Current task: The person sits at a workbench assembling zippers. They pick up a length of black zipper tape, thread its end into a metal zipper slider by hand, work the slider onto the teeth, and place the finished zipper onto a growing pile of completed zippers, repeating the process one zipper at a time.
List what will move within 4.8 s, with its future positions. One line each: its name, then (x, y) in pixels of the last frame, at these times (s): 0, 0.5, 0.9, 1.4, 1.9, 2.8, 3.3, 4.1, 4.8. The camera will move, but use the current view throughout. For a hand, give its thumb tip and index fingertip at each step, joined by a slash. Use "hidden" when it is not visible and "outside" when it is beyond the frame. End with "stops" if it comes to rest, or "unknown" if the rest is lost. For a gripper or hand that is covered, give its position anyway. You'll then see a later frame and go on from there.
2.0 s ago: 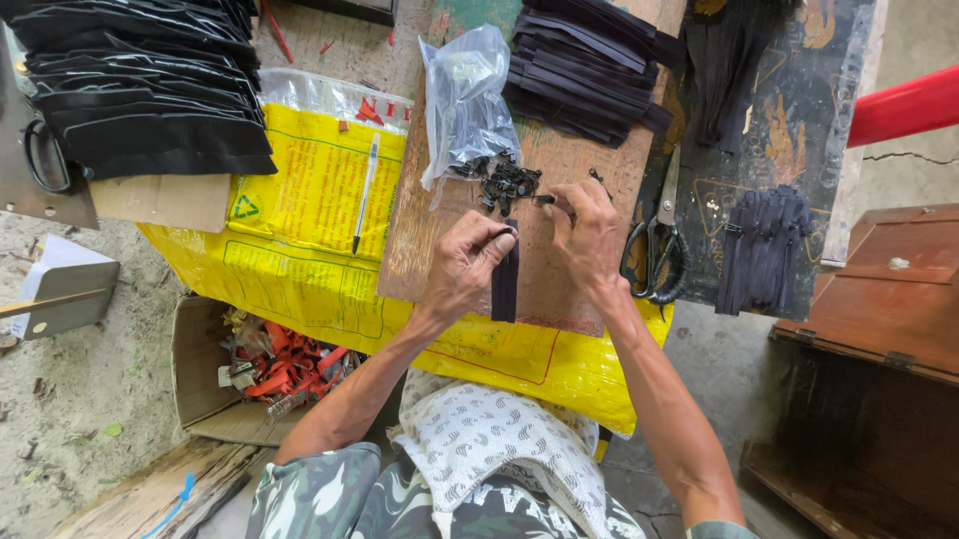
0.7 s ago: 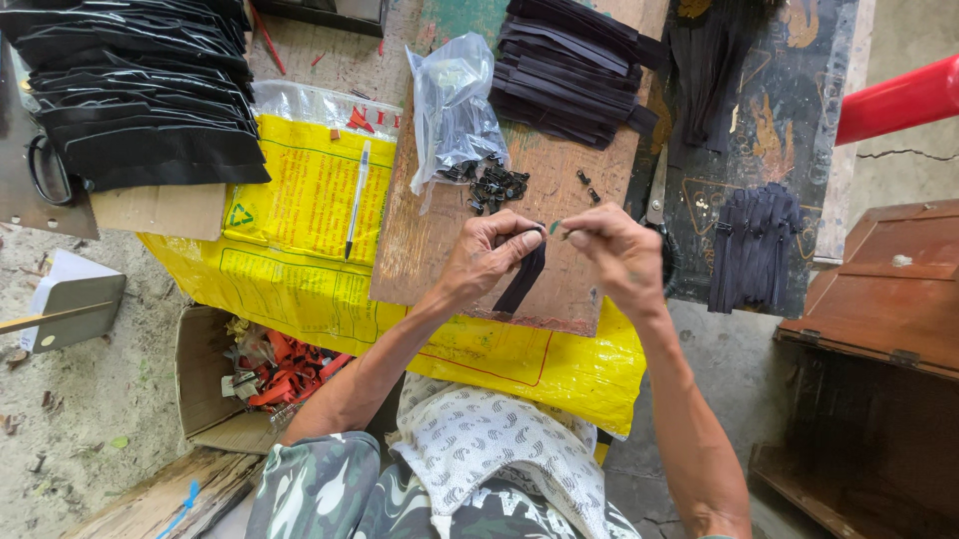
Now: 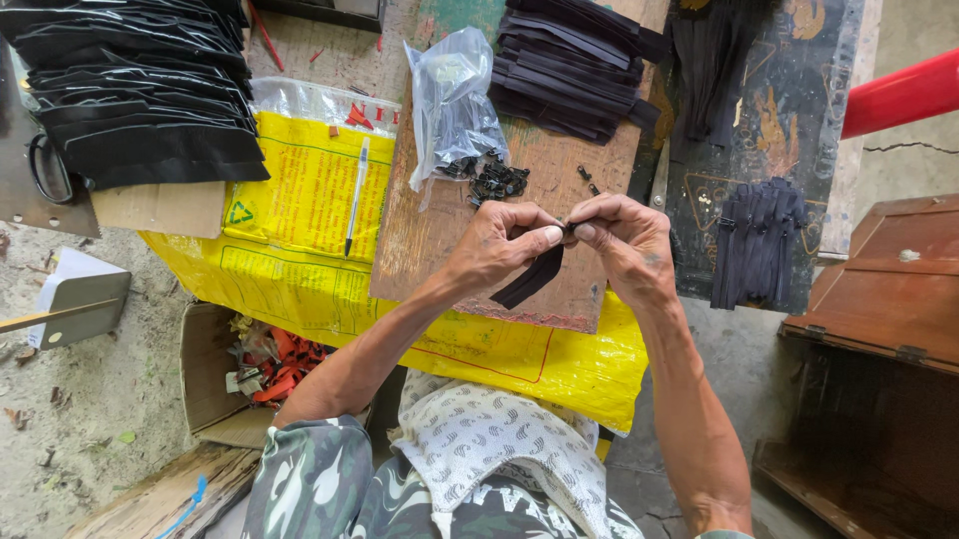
black zipper tape: (538, 274) (541, 270) (547, 247) (557, 253) (558, 256) (557, 257) (559, 254) (573, 251) (574, 257)
small black zipper slider: (569, 231) (568, 229) (559, 213) (560, 226) (566, 224) (576, 222) (577, 222) (586, 229) (590, 223)
left hand: (557, 235)/(561, 241) (560, 233)/(562, 238) (552, 218)/(551, 224) (554, 237)/(554, 238) (559, 231)/(558, 233) (563, 227)/(571, 227) (564, 226)/(572, 224) (577, 222)/(578, 227) (581, 221)/(580, 228)
right hand: (577, 232)/(578, 218) (572, 234)/(573, 222) (570, 223)/(571, 198) (577, 248)/(581, 208) (576, 243)/(572, 223) (583, 236)/(582, 213) (584, 234)/(583, 213) (590, 224)/(592, 220) (596, 222)/(602, 225)

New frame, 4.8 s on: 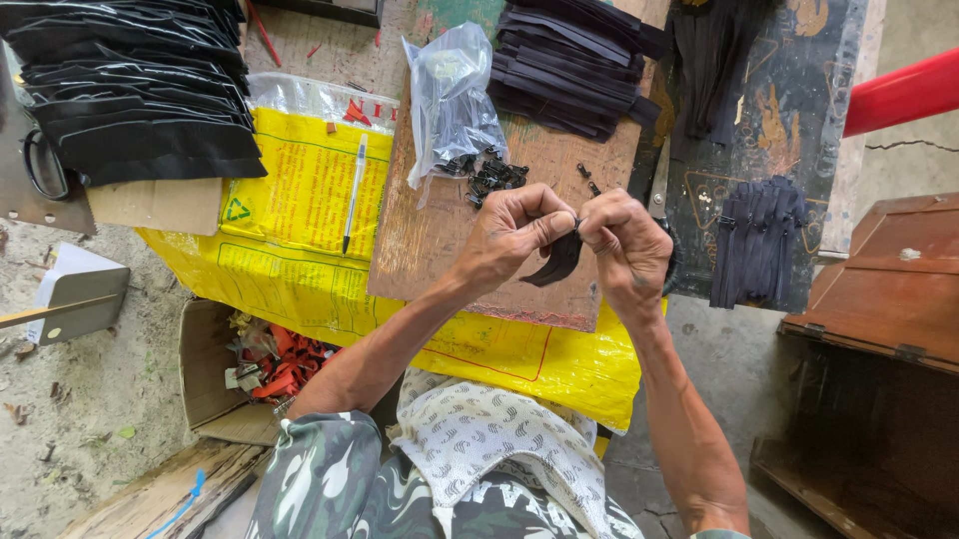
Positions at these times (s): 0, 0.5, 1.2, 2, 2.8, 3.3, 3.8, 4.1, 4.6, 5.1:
black zipper tape: (562, 258) (551, 244) (562, 236) (810, 199) hidden hidden hidden hidden hidden hidden
small black zipper slider: (578, 223) (555, 231) (566, 222) hidden hidden hidden hidden hidden hidden hidden
black zipper tape: hidden hidden hidden hidden hidden (639, 87) (575, 223) (550, 226) (522, 228) (433, 252)
bunch of black zipper sliders: (496, 178) (496, 178) (496, 178) (496, 178) (496, 178) (496, 178) (496, 178) (496, 178) (496, 178) (480, 163)
left hand: (569, 222)/(569, 228) (556, 212)/(558, 216) (558, 184)/(560, 193) (589, 171)/(590, 164) (587, 120)/(589, 117) (568, 99)/(568, 96) (583, 186)/(584, 179) (556, 206)/(557, 198) (523, 213)/(519, 195) (438, 223)/(433, 219)
right hand: (584, 223)/(589, 226) (555, 237)/(565, 223) (570, 225)/(574, 219) (770, 207)/(780, 183) (661, 5)/(669, 5) (659, 66)/(670, 51) (593, 189)/(597, 177) (568, 206)/(568, 197) (550, 193)/(546, 191) (462, 190)/(443, 164)

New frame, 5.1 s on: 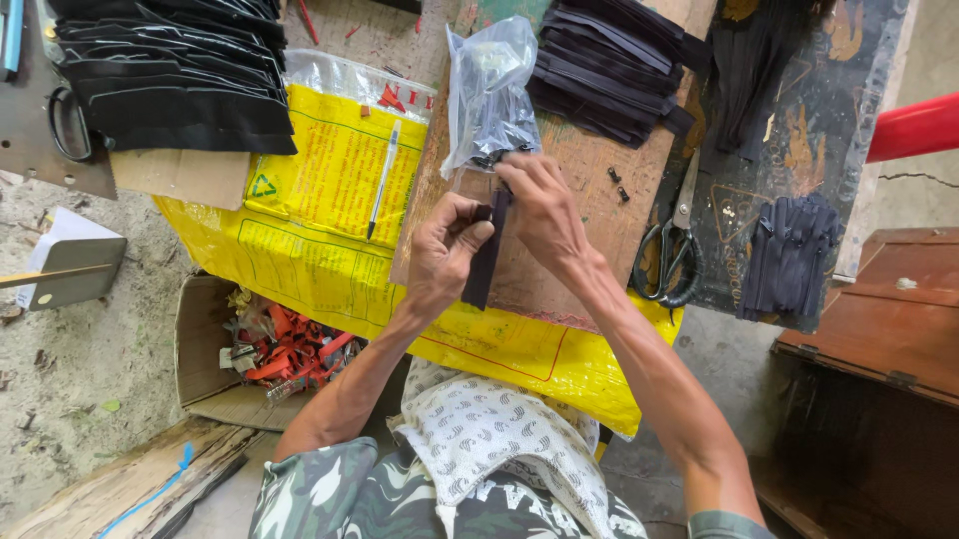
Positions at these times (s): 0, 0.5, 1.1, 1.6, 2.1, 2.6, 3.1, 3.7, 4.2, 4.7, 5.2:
black zipper tape: (485, 258) (471, 237) (527, 248) (543, 249) (573, 249) (606, 261) (618, 264) (618, 264) (624, 256) (628, 255) (626, 268)
small black zipper slider: hidden hidden (573, 202) (595, 210) (621, 207) (682, 196) (654, 224) (651, 221) (648, 215) (645, 226) (645, 231)
bunch of black zipper sliders: (512, 160) (550, 184) stops
left hand: (494, 225)/(489, 221) (477, 198)/(478, 200) (536, 211)/(535, 207) (556, 212)/(555, 214) (581, 215)/(580, 215) (618, 221)/(622, 218) (643, 230)/(645, 234) (640, 226)/(637, 232) (638, 219)/(630, 226) (637, 232)/(630, 235) (635, 239)/(628, 240)
right hand: (516, 191)/(500, 160) (588, 175)/(580, 156) (592, 204)/(589, 198) (618, 221)/(619, 209) (626, 208)/(628, 198) (691, 200)/(681, 188) (668, 224)/(665, 211) (659, 222)/(661, 205) (661, 232)/(671, 197) (653, 245)/(667, 206) (650, 250)/(652, 208)

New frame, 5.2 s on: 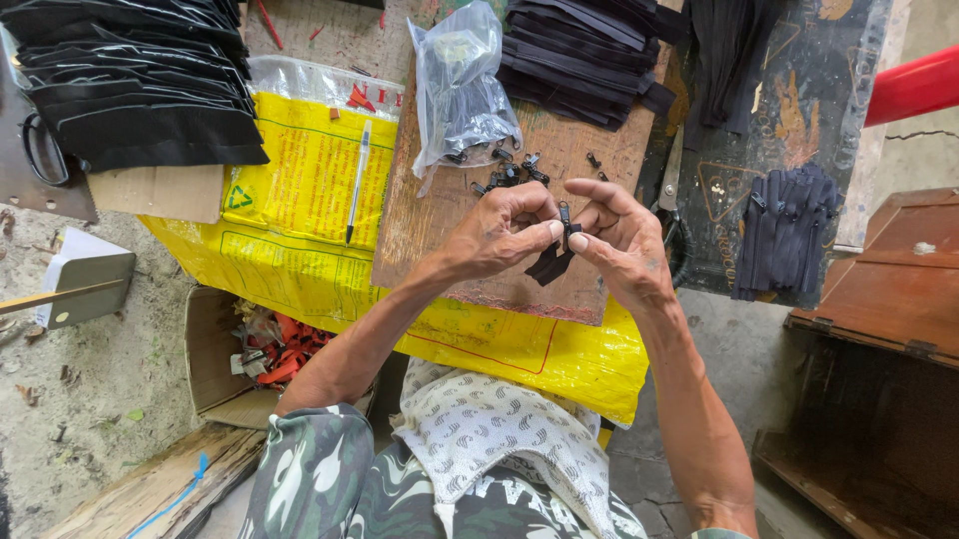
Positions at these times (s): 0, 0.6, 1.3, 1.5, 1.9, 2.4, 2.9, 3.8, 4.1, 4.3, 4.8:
black zipper tape: (551, 262) (551, 258) (552, 258) (554, 260) (560, 260) (569, 257) (568, 248) (553, 250) (564, 235) (571, 232) (589, 233)
small black zipper slider: (566, 222) (576, 221) (575, 222) (575, 222) (578, 225) (587, 219) (583, 214) (563, 221) (567, 218) (571, 213) (593, 211)
left hand: (557, 231)/(553, 232) (563, 226)/(569, 226) (562, 227)/(570, 221) (563, 227)/(570, 223) (571, 230)/(569, 231) (575, 219)/(578, 224) (570, 210)/(569, 216) (561, 198)/(558, 209) (562, 182)/(562, 195) (564, 176)/(561, 192) (586, 182)/(585, 200)
right hand: (573, 241)/(575, 196) (582, 237)/(586, 209) (582, 237)/(584, 211) (581, 238)/(583, 212) (580, 234)/(585, 220) (592, 226)/(603, 219) (598, 216)/(612, 207) (567, 226)/(571, 212) (577, 218)/(580, 210) (581, 211)/(583, 203) (599, 209)/(605, 204)

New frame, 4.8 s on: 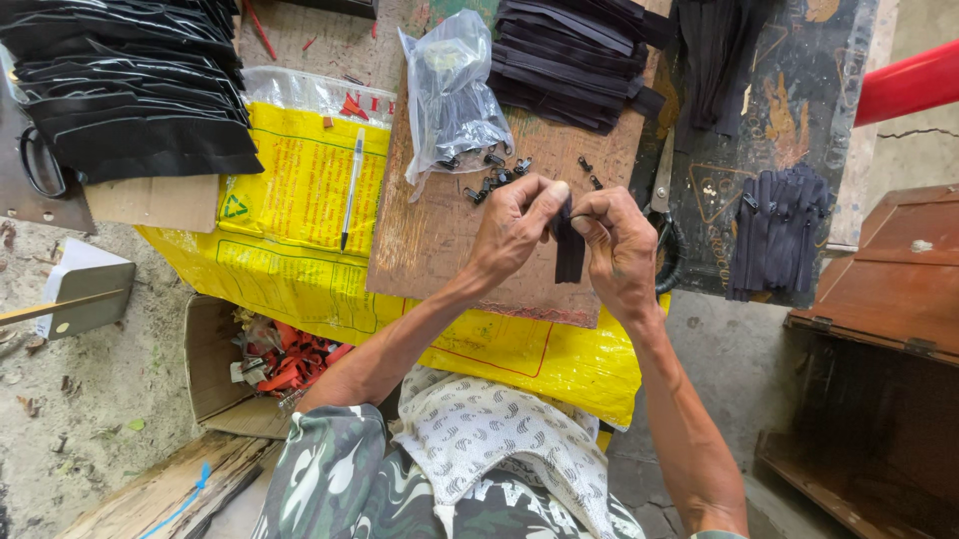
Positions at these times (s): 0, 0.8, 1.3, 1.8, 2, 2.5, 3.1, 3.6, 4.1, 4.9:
black zipper tape: (568, 241) (565, 256) (808, 206) hidden hidden hidden hidden hidden hidden hidden
black zipper tape: hidden hidden hidden hidden hidden (582, 28) (581, 52) (561, 168) (552, 237) (550, 219)
left hand: (564, 192)/(564, 208) (572, 198)/(567, 212) (588, 201)/(583, 190) (581, 175)/(576, 186) (571, 157)/(568, 171) (536, 139)/(536, 152) (530, 171)/(530, 182) (574, 183)/(569, 161) (560, 215)/(563, 200) (554, 231)/(553, 212)
right hand: (576, 218)/(581, 213) (563, 239)/(577, 216) (785, 193)/(825, 177) (746, 130)/(759, 120) (660, 59)/(669, 42) (612, 35)/(622, 23) (629, 56)/(633, 47) (578, 158)/(590, 123) (571, 214)/(573, 200) (575, 194)/(569, 191)

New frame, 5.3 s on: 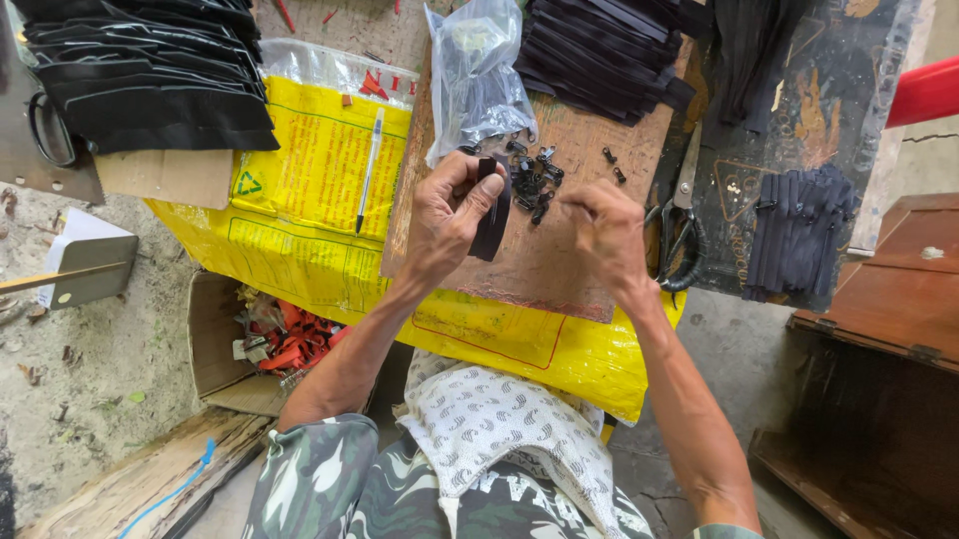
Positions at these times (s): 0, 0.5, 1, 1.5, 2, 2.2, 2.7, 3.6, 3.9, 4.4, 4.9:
black zipper tape: (493, 213) (510, 223) (528, 231) (532, 231) (534, 230) (537, 232) (546, 232) (546, 223) (544, 231) (561, 241) (572, 258)
small black zipper slider: (538, 214) (534, 213) (547, 209) (560, 205) (573, 201) (588, 200) (593, 203) (570, 216) (579, 217) (665, 189) (607, 214)
left hand: (498, 181)/(498, 183) (514, 186)/(515, 190) (532, 195)/(539, 191) (535, 195)/(542, 192) (541, 196)/(546, 190) (542, 197)/(547, 193) (553, 196)/(557, 194) (549, 188)/(555, 189) (551, 195)/(557, 193) (571, 205)/(576, 205) (593, 217)/(600, 219)
right hand: (566, 202)/(562, 200) (542, 208)/(547, 199) (564, 215)/(557, 203) (567, 218)/(560, 210) (577, 207)/(578, 194) (595, 209)/(595, 193) (607, 203)/(604, 198) (580, 218)/(578, 200) (587, 224)/(582, 209) (668, 197)/(660, 181) (624, 214)/(620, 196)

